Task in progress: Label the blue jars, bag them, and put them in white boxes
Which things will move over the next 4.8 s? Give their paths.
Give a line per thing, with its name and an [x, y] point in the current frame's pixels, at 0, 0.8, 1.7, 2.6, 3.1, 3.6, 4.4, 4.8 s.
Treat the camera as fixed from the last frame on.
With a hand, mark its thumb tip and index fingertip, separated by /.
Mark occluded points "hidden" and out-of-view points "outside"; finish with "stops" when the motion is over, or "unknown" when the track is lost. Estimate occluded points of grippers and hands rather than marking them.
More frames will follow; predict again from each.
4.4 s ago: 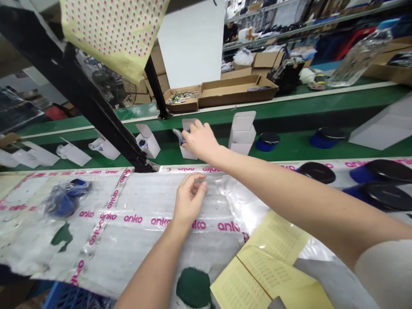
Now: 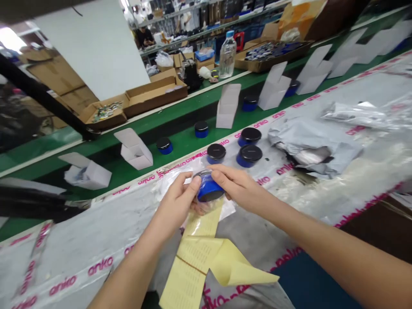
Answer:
blue jar with black lid: [209, 186] [135, 218] [98, 153] [103, 170] stops
blue jar with black lid: [165, 145] [165, 145] hidden [145, 158] [144, 200] [155, 217] [152, 215] [152, 215]
clear plastic bag: [207, 191] [136, 221] [94, 154] [102, 170] stops
yellow label sheets: [206, 255] [206, 255] [206, 255] [206, 255] [206, 255] [206, 255] [206, 254] [195, 257]
left hand: [204, 174]/[200, 175] [127, 214]/[132, 200] [111, 208]/[111, 204] [127, 208]/[128, 206] [161, 218]/[141, 195] [170, 223]/[158, 199] [189, 248]/[191, 216] [182, 252]/[181, 232]
right hand: [209, 171]/[201, 174] [135, 236]/[127, 202] [107, 157]/[99, 143] [142, 158]/[141, 150] [134, 213]/[146, 190] [163, 224]/[163, 206] [202, 241]/[199, 249] [196, 229]/[201, 231]

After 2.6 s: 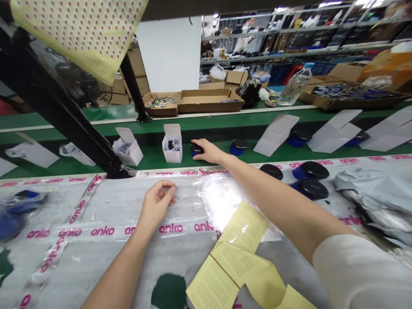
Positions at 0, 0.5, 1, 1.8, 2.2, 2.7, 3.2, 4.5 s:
blue jar with black lid: [197, 150] [199, 186] [201, 207] [198, 203] [198, 203] [200, 210] stops
yellow label sheets: [238, 262] [238, 262] [238, 262] [244, 268] [243, 265] [240, 267] stops
left hand: [178, 188]/[175, 187] [207, 210]/[195, 181] [214, 219]/[208, 191] [233, 251]/[244, 220] [237, 250]/[239, 231] [204, 219]/[203, 196] [202, 219]/[204, 197] [201, 219]/[207, 198]
right hand: [191, 150]/[191, 143] [187, 195]/[196, 179] [220, 216]/[218, 200] [250, 250]/[246, 256] [253, 236]/[258, 239] [215, 218]/[206, 219] [212, 219]/[203, 219] [211, 223]/[205, 220]

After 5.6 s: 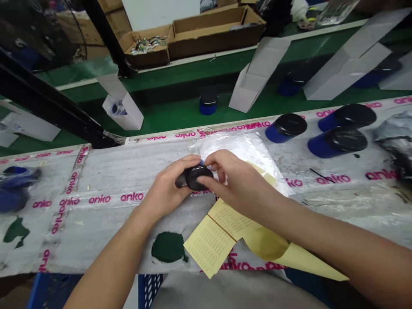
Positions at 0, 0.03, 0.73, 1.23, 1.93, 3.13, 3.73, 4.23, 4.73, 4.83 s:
blue jar with black lid: [197, 177] [196, 176] [175, 157] [175, 157] [175, 157] [175, 157] [175, 157] [174, 154] [172, 149] [173, 148]
clear plastic bag: hidden hidden hidden hidden [251, 151] [171, 199] [182, 172] [171, 148] stops
left hand: [198, 185]/[201, 162] [199, 185]/[201, 161] [207, 185]/[224, 169] [216, 187]/[223, 167] [220, 170]/[213, 179] [176, 164]/[170, 174] [163, 152]/[161, 159] [156, 152]/[155, 141] [161, 144]/[158, 155] [162, 141]/[160, 151]
right hand: [202, 177]/[207, 170] [202, 175]/[205, 169] [264, 169]/[251, 163] [227, 151]/[225, 157] [247, 131]/[238, 143] [187, 170]/[197, 167] [190, 151]/[186, 153] [166, 144]/[172, 144] [170, 146]/[175, 116] [169, 168]/[166, 132]

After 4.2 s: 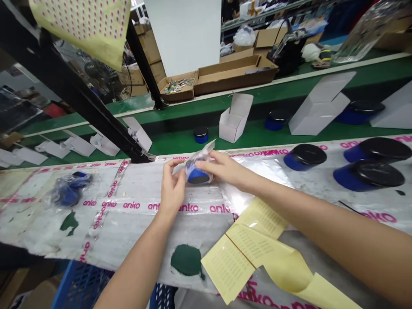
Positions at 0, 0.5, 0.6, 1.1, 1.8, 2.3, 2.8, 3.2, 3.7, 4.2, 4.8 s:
blue jar with black lid: [198, 173] [197, 168] [199, 168] [227, 99] [223, 121] [187, 131] stops
blue jar with black lid: [201, 135] [201, 135] [201, 135] [194, 134] [206, 176] stops
clear plastic bag: [200, 167] [199, 168] [199, 168] [222, 95] [220, 120] [185, 131] stops
yellow label sheets: [254, 249] [254, 249] [254, 249] [254, 249] [254, 249] [259, 243] [262, 247] [262, 246] [262, 247] [260, 246] [265, 245]
left hand: [183, 170]/[183, 161] [187, 163]/[185, 172] [189, 161]/[186, 169] [203, 139]/[188, 125] [213, 184]/[206, 164] [263, 247]/[265, 218] [253, 236]/[255, 234] [255, 237]/[260, 234] [256, 240]/[257, 240] [263, 252]/[260, 238] [268, 249]/[258, 232]
right hand: [193, 164]/[196, 164] [195, 165]/[200, 142] [193, 184]/[192, 154] [221, 108]/[221, 95] [220, 143]/[215, 127] [269, 240]/[264, 230] [268, 239]/[253, 227] [263, 231]/[254, 229] [265, 237]/[257, 242] [260, 233]/[260, 242] [268, 208]/[267, 203]

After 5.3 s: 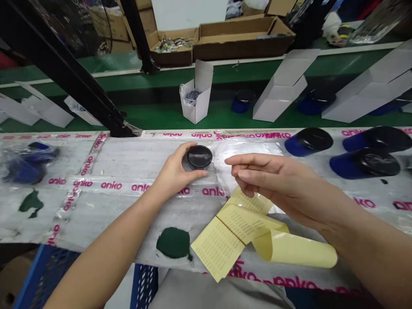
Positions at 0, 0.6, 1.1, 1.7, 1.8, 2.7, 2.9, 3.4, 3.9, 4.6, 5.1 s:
blue jar with black lid: [197, 158] [206, 167] [206, 167] [205, 167] [206, 167] [201, 160] [206, 158] stops
clear plastic bag: hidden hidden hidden hidden hidden hidden hidden hidden [242, 160] [285, 206] [228, 187]
left hand: [208, 174]/[199, 143] [211, 178]/[210, 153] [212, 178]/[210, 153] [207, 183]/[213, 153] [207, 180]/[213, 152] [210, 156]/[209, 150] [203, 154]/[208, 134] [244, 208]/[257, 197] [233, 191]/[241, 187] [234, 184]/[236, 182] [209, 166]/[197, 170]
right hand: [233, 171]/[223, 165] [222, 180]/[208, 172] [221, 178]/[207, 170] [221, 178]/[207, 169] [221, 178]/[207, 169] [244, 195]/[236, 189] [269, 195]/[252, 194] [254, 161]/[244, 153] [247, 157]/[244, 164] [234, 177]/[239, 188] [221, 174]/[226, 171]

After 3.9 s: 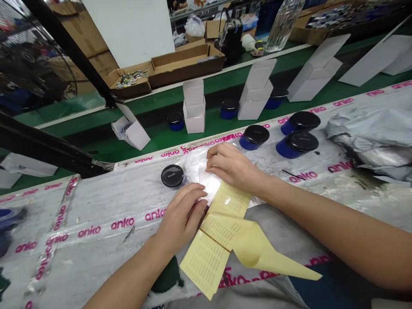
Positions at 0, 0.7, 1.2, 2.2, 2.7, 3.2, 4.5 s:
blue jar with black lid: [173, 177] [173, 177] [173, 177] [167, 179] [163, 176] [162, 188] [158, 120]
clear plastic bag: [205, 170] [230, 208] [187, 203] [162, 174] [159, 176] [159, 191] [153, 120]
left hand: [202, 202]/[208, 196] [194, 198]/[193, 196] [171, 187]/[164, 193] [161, 187]/[157, 168] [154, 177]/[156, 166] [144, 191]/[153, 174] [145, 150]/[140, 141]
right hand: [208, 167]/[209, 173] [191, 192]/[197, 201] [182, 192]/[189, 186] [163, 171]/[163, 161] [168, 172]/[165, 166] [182, 181]/[176, 173] [157, 130]/[160, 123]

